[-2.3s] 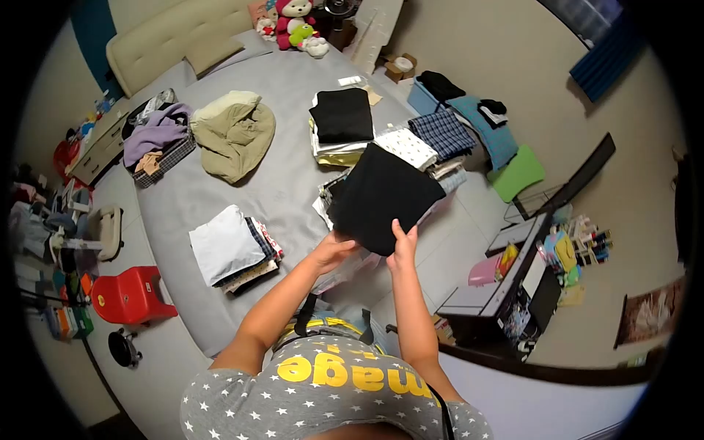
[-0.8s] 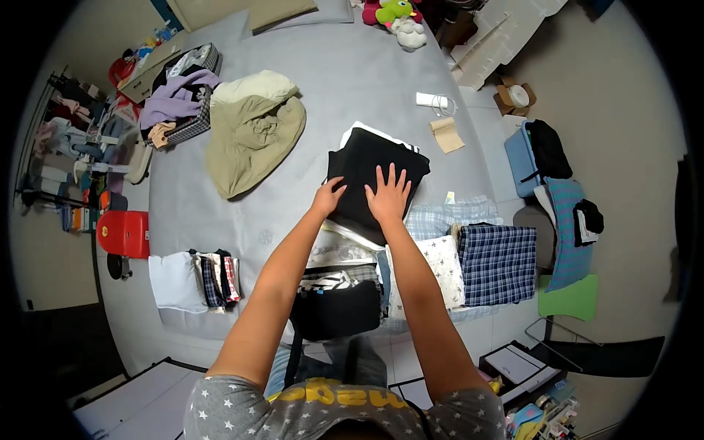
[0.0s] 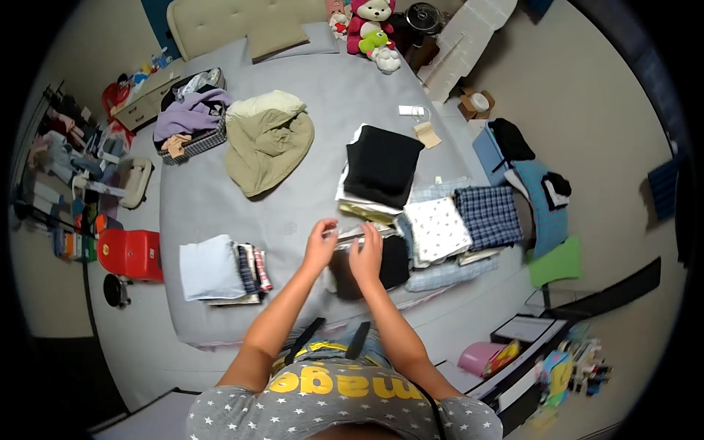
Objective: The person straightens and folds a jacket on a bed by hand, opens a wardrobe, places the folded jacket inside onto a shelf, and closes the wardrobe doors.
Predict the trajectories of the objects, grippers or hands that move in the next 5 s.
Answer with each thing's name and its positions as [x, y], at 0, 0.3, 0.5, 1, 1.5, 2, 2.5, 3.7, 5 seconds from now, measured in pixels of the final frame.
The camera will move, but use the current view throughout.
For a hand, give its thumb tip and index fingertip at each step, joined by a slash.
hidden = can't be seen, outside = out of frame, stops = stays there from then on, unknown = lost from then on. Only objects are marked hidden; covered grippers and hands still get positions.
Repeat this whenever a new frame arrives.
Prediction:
khaki and cream puffer jacket: [268, 141] [268, 141] [268, 141] [268, 141] [268, 141] [268, 141] [268, 141] [266, 143] [178, 205]
left hand: [334, 233]/[335, 222] [268, 270]/[269, 270] [234, 284]/[234, 295] [180, 343]/[172, 350] [103, 311]/[101, 316] [82, 278]/[74, 264] [99, 206]/[99, 208] [160, 146]/[168, 136] [148, 204]/[151, 205]
right hand: [357, 240]/[364, 227] [277, 290]/[281, 283] [254, 318]/[262, 322] [221, 360]/[228, 368] [143, 320]/[144, 327] [110, 293]/[103, 278] [130, 235]/[134, 231] [233, 172]/[235, 174] [135, 237]/[138, 242]

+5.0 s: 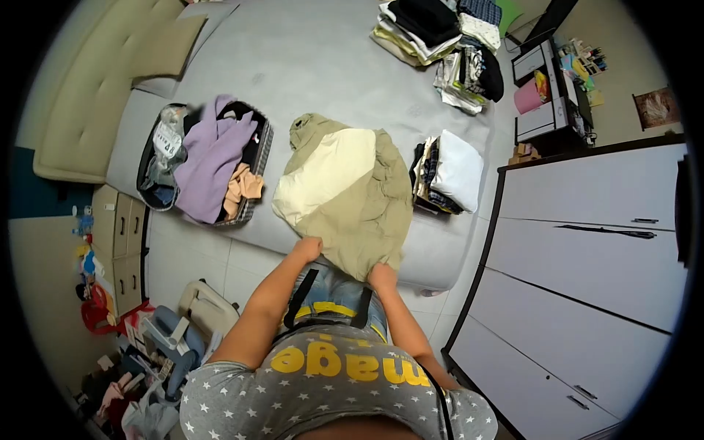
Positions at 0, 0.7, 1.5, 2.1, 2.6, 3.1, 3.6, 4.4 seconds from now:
khaki and cream puffer jacket: [350, 196] [339, 191] [332, 228] [322, 232] [344, 227] [333, 220] [346, 122] [317, 154]
left hand: [320, 247]/[320, 244] [273, 244]/[271, 226] [306, 207]/[309, 204] [326, 273]/[333, 247] [299, 243]/[297, 209] [254, 196]/[249, 194] [244, 45]/[251, 33] [243, 219]/[252, 219]
right hand: [371, 274]/[376, 273] [353, 192]/[363, 187] [356, 284]/[352, 279] [348, 234]/[344, 227] [356, 264]/[356, 247] [398, 248]/[397, 232] [455, 98]/[453, 83] [365, 250]/[357, 251]

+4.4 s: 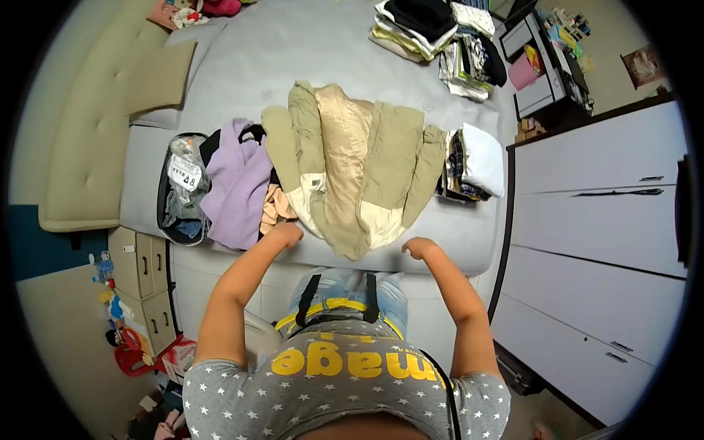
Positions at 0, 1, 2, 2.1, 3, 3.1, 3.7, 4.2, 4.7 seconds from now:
khaki and cream puffer jacket: [352, 165] [357, 144] [358, 148] [359, 141] [365, 184] [359, 191] [357, 193] [354, 193] [350, 204]
left hand: [288, 242]/[296, 239] [322, 127]/[321, 118] [332, 134]/[328, 127] [331, 134]/[328, 124] [328, 189]/[324, 179] [322, 176]/[318, 169] [331, 149]/[328, 139] [335, 239]/[336, 211] [332, 230]/[339, 219]
right hand: [412, 250]/[404, 252] [377, 160]/[375, 153] [385, 154]/[385, 144] [390, 156]/[390, 148] [387, 154]/[384, 157] [384, 167]/[386, 163] [340, 224]/[344, 221] [359, 195]/[356, 195] [347, 238]/[344, 221]

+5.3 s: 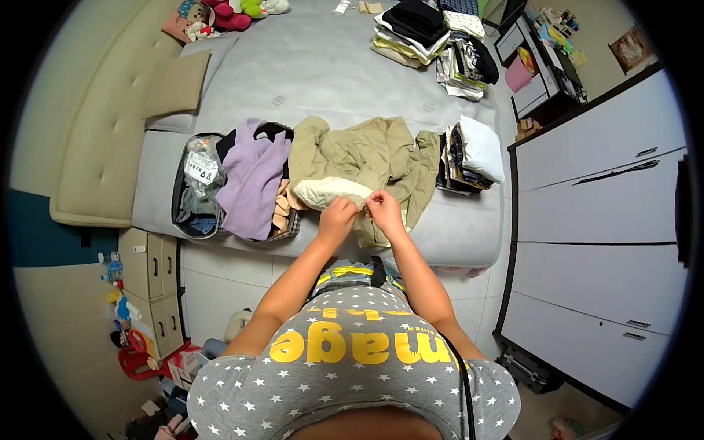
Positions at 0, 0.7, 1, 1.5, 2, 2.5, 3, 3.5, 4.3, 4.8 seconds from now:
khaki and cream puffer jacket: [361, 170] [357, 178] [360, 177] [357, 188] [362, 184] [365, 166] [359, 163] [357, 156] [362, 175] [358, 180]
left hand: [355, 214]/[354, 210] [335, 218]/[332, 208] [348, 213]/[346, 211] [315, 232]/[312, 224] [349, 229]/[347, 227] [361, 201]/[360, 190] [338, 207]/[334, 211] [346, 175]/[342, 182] [347, 192]/[351, 195] [357, 208]/[367, 204]
right hand: [366, 199]/[368, 201] [344, 202]/[348, 201] [356, 207]/[359, 203] [378, 192]/[378, 188] [382, 183]/[382, 181] [367, 192]/[367, 190] [371, 180]/[374, 171] [378, 168]/[375, 156] [369, 203]/[371, 194] [363, 212]/[361, 195]

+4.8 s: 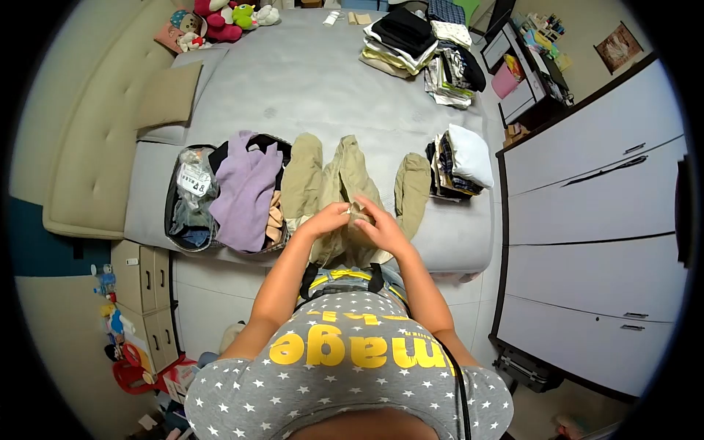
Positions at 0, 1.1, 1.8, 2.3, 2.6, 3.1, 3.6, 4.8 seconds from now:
khaki and cream puffer jacket: [352, 189] [358, 196] [359, 194] [358, 193] [358, 193] [356, 196] [360, 199] [364, 203]
left hand: [352, 217]/[361, 213] [356, 210]/[358, 210] [361, 209]/[360, 208] [365, 214]/[364, 212] [364, 213]/[363, 210] [366, 223]/[367, 218] [356, 231]/[355, 229] [347, 169]/[352, 155]
right hand: [358, 220]/[356, 204] [363, 223]/[361, 218] [365, 225]/[367, 217] [369, 216]/[373, 214] [377, 210]/[376, 209] [380, 206]/[383, 206] [398, 141]/[400, 141] [377, 177]/[365, 167]

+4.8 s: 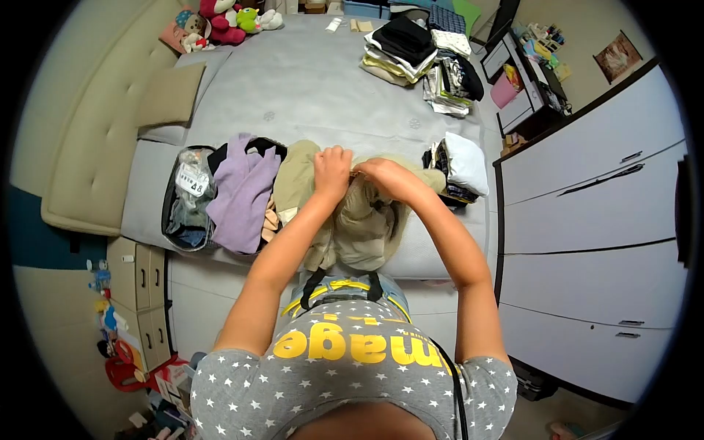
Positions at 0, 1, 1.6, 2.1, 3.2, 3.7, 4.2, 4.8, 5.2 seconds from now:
khaki and cream puffer jacket: [357, 207] [364, 209] [366, 198] [371, 219] [379, 199] [357, 196] [352, 180] [367, 235] [367, 193]
left hand: [343, 173]/[347, 159] [394, 157]/[397, 172] [380, 222]/[375, 219] [292, 201]/[287, 200] [359, 219]/[350, 191] [325, 153]/[353, 155] [268, 138]/[267, 127] [290, 200]/[304, 182] [315, 126]/[321, 105]
right hand: [371, 180]/[359, 171] [394, 195]/[393, 182] [390, 227]/[390, 220] [447, 236]/[446, 229] [386, 196]/[399, 185] [385, 204]/[390, 175] [442, 171]/[434, 148] [476, 237]/[470, 222] [439, 150]/[443, 141]

